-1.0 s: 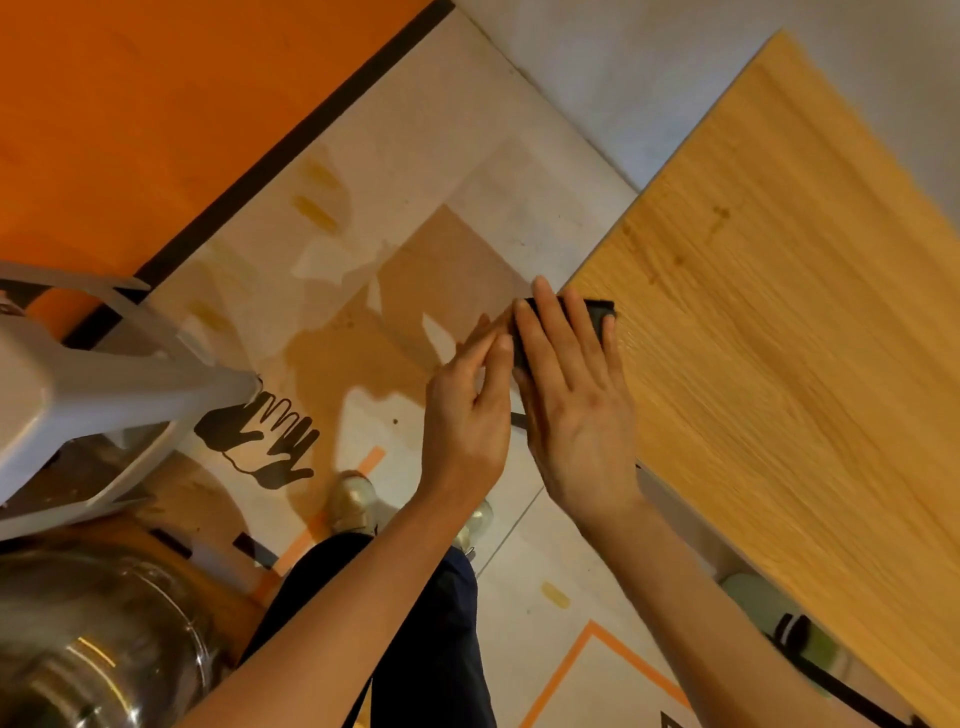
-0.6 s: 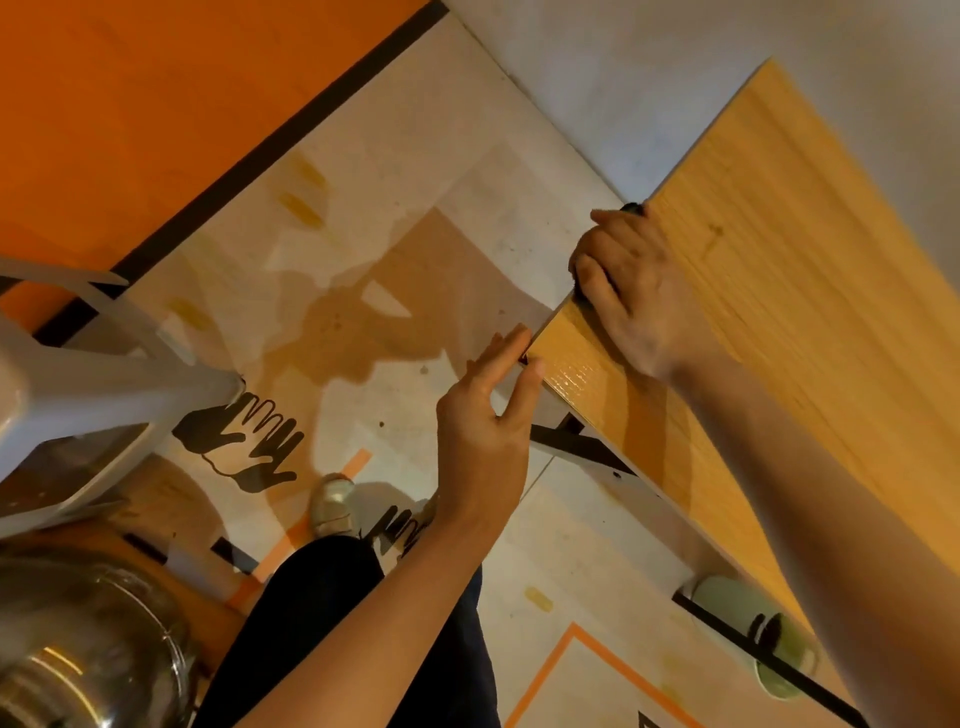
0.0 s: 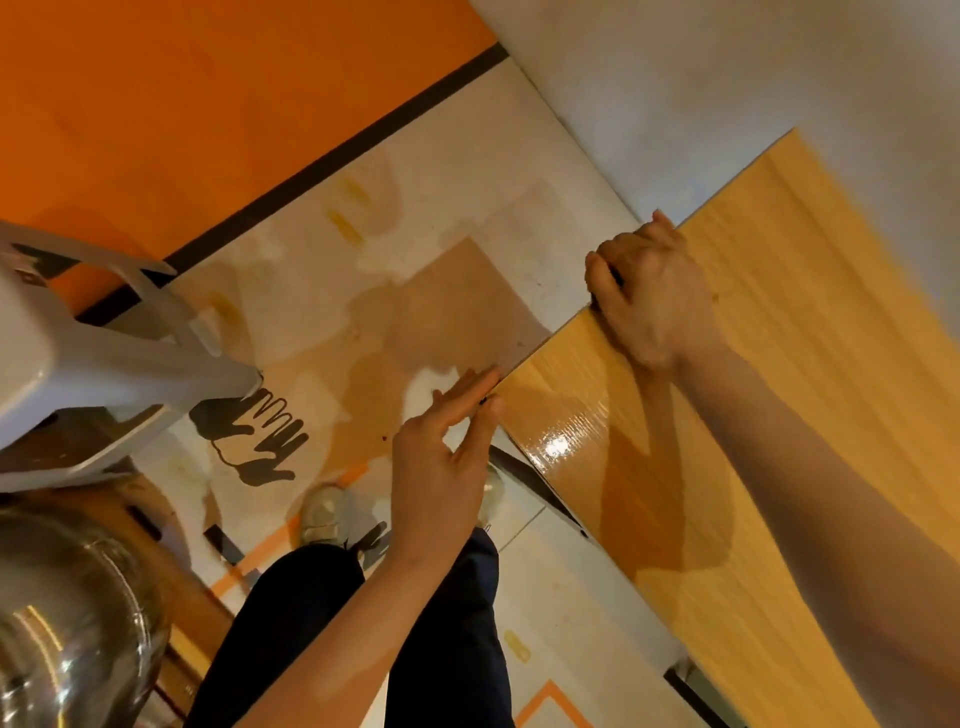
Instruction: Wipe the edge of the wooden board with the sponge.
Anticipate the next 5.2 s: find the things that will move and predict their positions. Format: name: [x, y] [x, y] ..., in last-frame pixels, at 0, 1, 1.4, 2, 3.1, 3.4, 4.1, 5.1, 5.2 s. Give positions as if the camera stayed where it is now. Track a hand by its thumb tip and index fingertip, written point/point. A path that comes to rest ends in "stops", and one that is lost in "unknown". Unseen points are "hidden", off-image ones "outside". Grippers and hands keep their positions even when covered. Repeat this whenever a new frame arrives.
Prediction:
dark green sponge: [624, 275] [628, 299] [606, 293] [658, 258] [717, 314] [729, 201] [728, 207] [791, 148] [799, 158]
left hand: [504, 401]/[504, 362] [578, 362]/[549, 306] [571, 360]/[546, 304] [590, 357]/[562, 297] [631, 326]/[610, 263] [629, 327]/[608, 265] [639, 319]/[619, 256] [717, 263]/[690, 205] [713, 264]/[687, 206]
right hand: [599, 246]/[608, 289] [609, 317]/[597, 269] [589, 304]/[569, 287] [634, 234]/[634, 263] [692, 320]/[686, 267] [700, 194]/[675, 205] [711, 220]/[687, 181] [788, 134]/[779, 105] [786, 146]/[786, 114]

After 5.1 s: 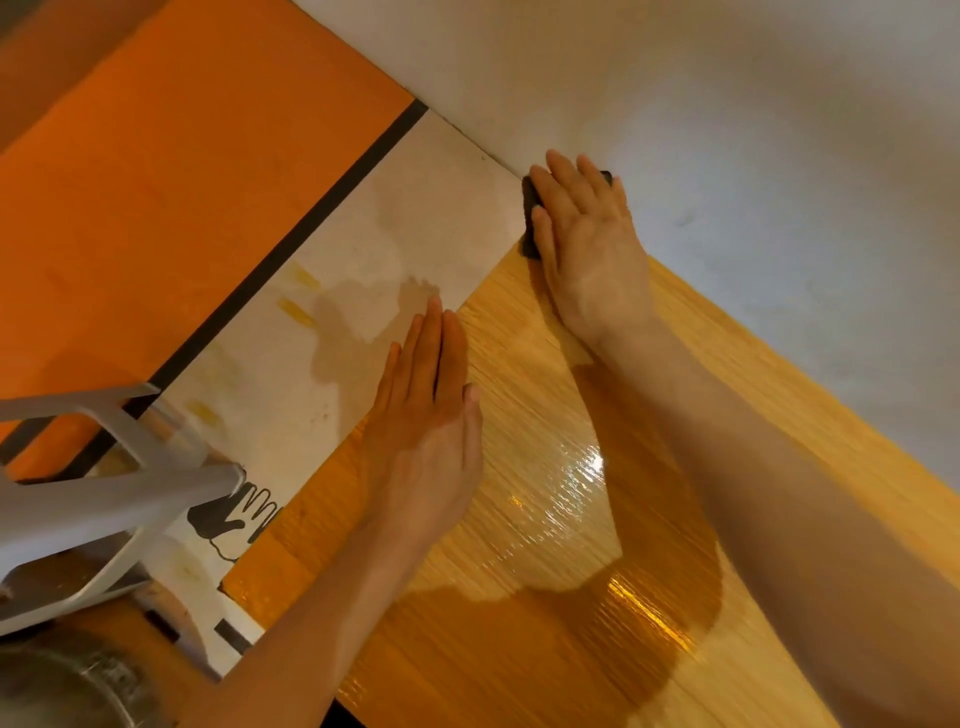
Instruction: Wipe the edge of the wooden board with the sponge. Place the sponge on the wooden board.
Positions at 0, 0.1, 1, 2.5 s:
dark green sponge: [567, 213] [569, 226] [447, 451] outside
left hand: [468, 380]/[444, 313] [467, 381]/[441, 315] [267, 556]/[287, 475] [476, 662]/[509, 617]
right hand: [546, 206]/[545, 168] [539, 224]/[547, 181] [396, 459]/[442, 394] [520, 725]/[553, 703]

